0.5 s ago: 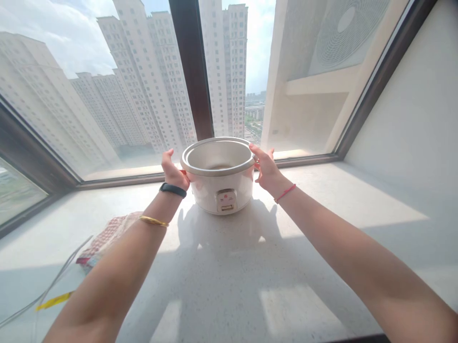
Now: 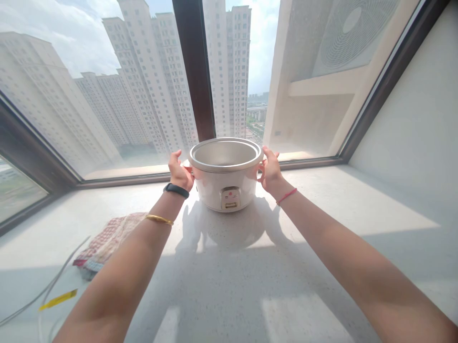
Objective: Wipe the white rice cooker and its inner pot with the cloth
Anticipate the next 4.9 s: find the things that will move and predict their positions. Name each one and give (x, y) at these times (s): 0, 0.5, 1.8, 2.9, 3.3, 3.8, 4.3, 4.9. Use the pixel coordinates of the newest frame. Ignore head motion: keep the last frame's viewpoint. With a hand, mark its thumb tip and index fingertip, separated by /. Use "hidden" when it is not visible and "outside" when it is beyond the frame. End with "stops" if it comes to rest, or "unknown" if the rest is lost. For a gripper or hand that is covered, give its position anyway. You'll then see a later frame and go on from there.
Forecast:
white rice cooker body: (226, 181) (227, 167) stops
metal inner pot: (225, 154) (225, 157) hidden (176, 254) (225, 256) (232, 251) (221, 255) (231, 254)
pink checked cloth: (109, 240) (118, 241) (281, 213) (261, 255) (240, 301) (192, 286) (244, 262) (253, 266)
right hand: (263, 147)/(279, 153) (260, 253)/(257, 224) (262, 217)/(260, 206) unknown

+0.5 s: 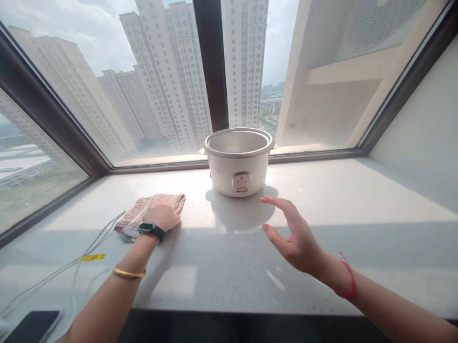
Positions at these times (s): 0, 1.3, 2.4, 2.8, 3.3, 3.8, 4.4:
metal inner pot: (238, 142) hidden (198, 217) (236, 222) (243, 217) (234, 221) (241, 224)
pink checked cloth: (149, 212) (289, 194) (267, 216) (249, 235) (212, 236) (253, 224) (260, 227)
right hand: (267, 225)/(265, 200) (271, 202)/(270, 192) unknown

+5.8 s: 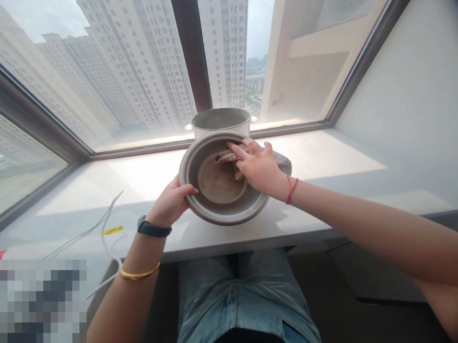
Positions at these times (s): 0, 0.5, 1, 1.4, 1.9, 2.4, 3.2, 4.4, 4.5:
metal inner pot: (225, 178) (232, 179) (232, 179) (230, 180) (235, 182) (238, 183) (206, 161) (205, 158) (211, 160)
pink checked cloth: (232, 159) (236, 185) (210, 165) (235, 185) (203, 185) (207, 147) (248, 190) (239, 214) (247, 210)
left hand: (198, 191)/(196, 174) (205, 191)/(198, 170) (204, 197)/(198, 181) (205, 197)/(198, 182) (194, 184)/(198, 178) (213, 197)/(202, 185) (193, 201)/(173, 191) (199, 209)/(178, 199) (206, 211)/(176, 199)
right hand: (244, 166)/(236, 167) (242, 198)/(236, 195) (209, 178)/(204, 172) (237, 193)/(238, 196) (205, 185)/(194, 167) (209, 167)/(193, 154) (254, 180)/(263, 171) (240, 204)/(248, 196) (247, 201)/(253, 195)

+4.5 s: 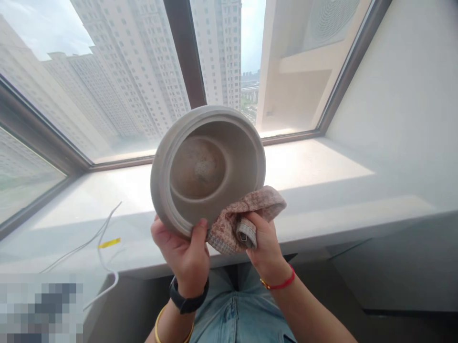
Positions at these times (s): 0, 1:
metal inner pot: (208, 171) (221, 175)
pink checked cloth: (243, 218) (316, 171)
left hand: (203, 220)/(174, 210) (205, 210)/(205, 213)
right hand: (243, 209)/(249, 204) (303, 169)/(309, 161)

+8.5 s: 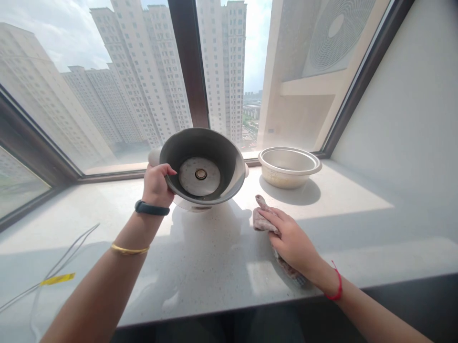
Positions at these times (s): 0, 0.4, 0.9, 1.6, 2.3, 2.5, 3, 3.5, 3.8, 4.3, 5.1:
white rice cooker body: (201, 169) (203, 194) (211, 193) (212, 198) (214, 196) (215, 195) (213, 196) (215, 195) (218, 196) (223, 195) (219, 194)
pink checked cloth: (266, 220) (228, 195) (205, 255) (252, 193) (224, 190) (205, 192) (195, 210) (222, 190) (218, 186) (194, 195) (230, 215)
left hand: (172, 172)/(165, 163) (173, 200)/(167, 174) (185, 205)/(172, 184) (189, 204)/(175, 181) (187, 205)/(176, 181) (187, 205)/(177, 181) (184, 205)/(173, 185) (186, 205)/(174, 181) (194, 193)/(179, 175) (166, 181)/(177, 177) (165, 177)/(177, 174)
right hand: (273, 232)/(257, 212) (238, 208)/(227, 198) (185, 212)/(175, 215) (241, 209)/(235, 208) (228, 203)/(220, 195) (213, 209)/(201, 193) (195, 219)/(183, 212) (227, 208)/(223, 201) (222, 174)/(216, 168) (199, 193)/(187, 174) (237, 219)/(233, 222)

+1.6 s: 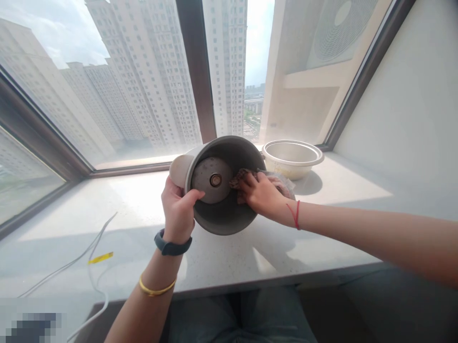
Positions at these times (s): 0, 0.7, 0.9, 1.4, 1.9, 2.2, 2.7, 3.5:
white rice cooker body: (223, 184) (225, 182) (226, 181) (224, 182) (225, 181) (228, 182) (233, 181) (229, 181)
pink checked cloth: (258, 182) (231, 179) (215, 181) (206, 197) (229, 180) (227, 174) (207, 181) (238, 202)
left hand: (203, 189)/(189, 169) (201, 190)/(190, 169) (201, 190)/(191, 169) (199, 190)/(187, 173) (200, 190)/(188, 169) (208, 178)/(193, 164) (184, 168)/(191, 165) (182, 164)/(191, 164)
right hand: (247, 197)/(241, 196) (235, 191)/(228, 184) (222, 196)/(210, 182) (207, 204)/(194, 199) (235, 196)/(231, 190) (231, 163)/(225, 158) (212, 180)/(200, 163) (244, 206)/(240, 209)

